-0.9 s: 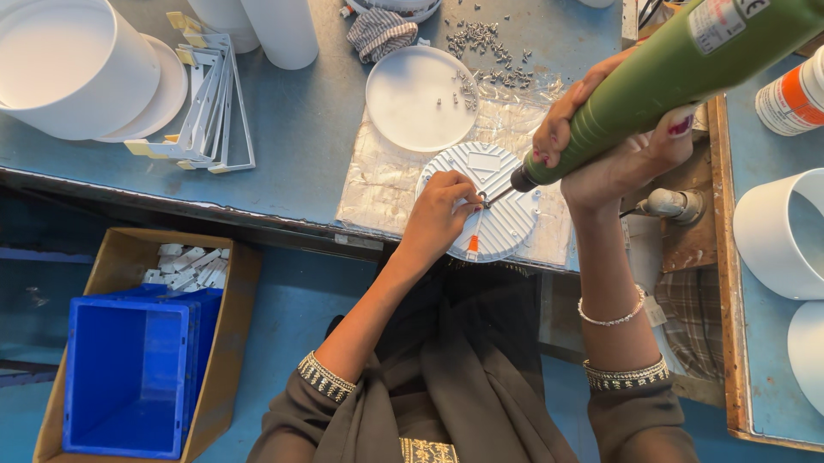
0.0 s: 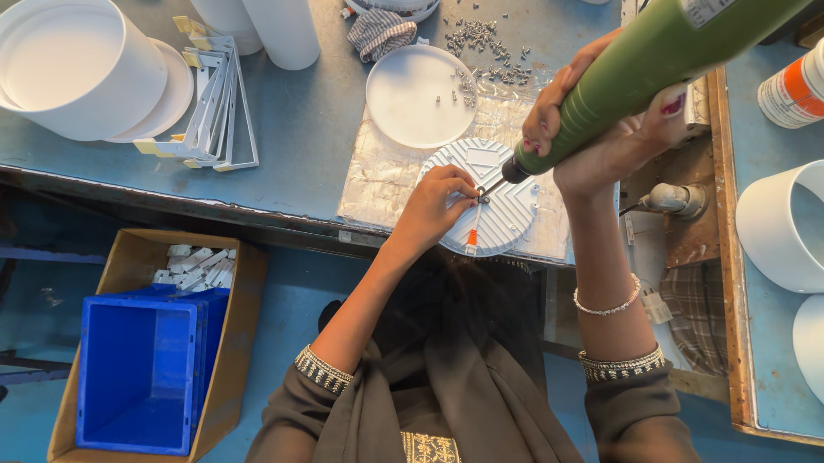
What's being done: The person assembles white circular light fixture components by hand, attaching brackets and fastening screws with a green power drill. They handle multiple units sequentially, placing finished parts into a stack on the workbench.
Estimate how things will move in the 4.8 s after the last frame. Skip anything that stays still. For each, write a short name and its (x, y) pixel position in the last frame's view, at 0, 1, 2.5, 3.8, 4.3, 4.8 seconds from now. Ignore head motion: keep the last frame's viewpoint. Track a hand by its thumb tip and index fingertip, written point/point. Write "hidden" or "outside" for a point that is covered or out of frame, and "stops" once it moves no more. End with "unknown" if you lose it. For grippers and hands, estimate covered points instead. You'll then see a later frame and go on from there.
green power drill: (637, 71) (585, 59) (604, 59) (564, 23) (648, 49) (633, 61)
left hand: (472, 205)/(475, 198) (446, 182)/(454, 149) (434, 185)/(457, 158) (437, 190)/(459, 163) (434, 183)/(457, 159) (433, 181)/(457, 160)
right hand: (691, 103)/(575, 89) (530, 91)/(552, 92) (535, 113)/(566, 95) (530, 141)/(545, 119) (558, 111)/(572, 92) (562, 119)/(576, 102)

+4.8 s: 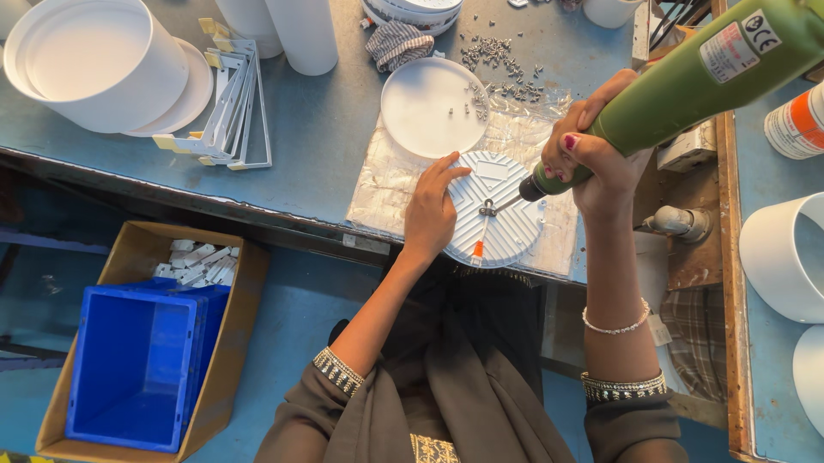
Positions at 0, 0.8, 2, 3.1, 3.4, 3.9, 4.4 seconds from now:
green power drill: (669, 93) (723, 106) (776, 114) stops
wide white cylindrical housing: (95, 62) (95, 62) (95, 62) (87, 60) (78, 55) (4, 34) outside
left hand: (443, 192)/(467, 172) (452, 205)/(476, 184) (434, 168)/(434, 160) (169, 56)/(154, 49) (149, 37)/(120, 17) unknown
right hand: (577, 140)/(593, 123) (561, 125)/(582, 104) (547, 188)/(537, 194) (557, 195)/(543, 206) (557, 195)/(549, 197) stops

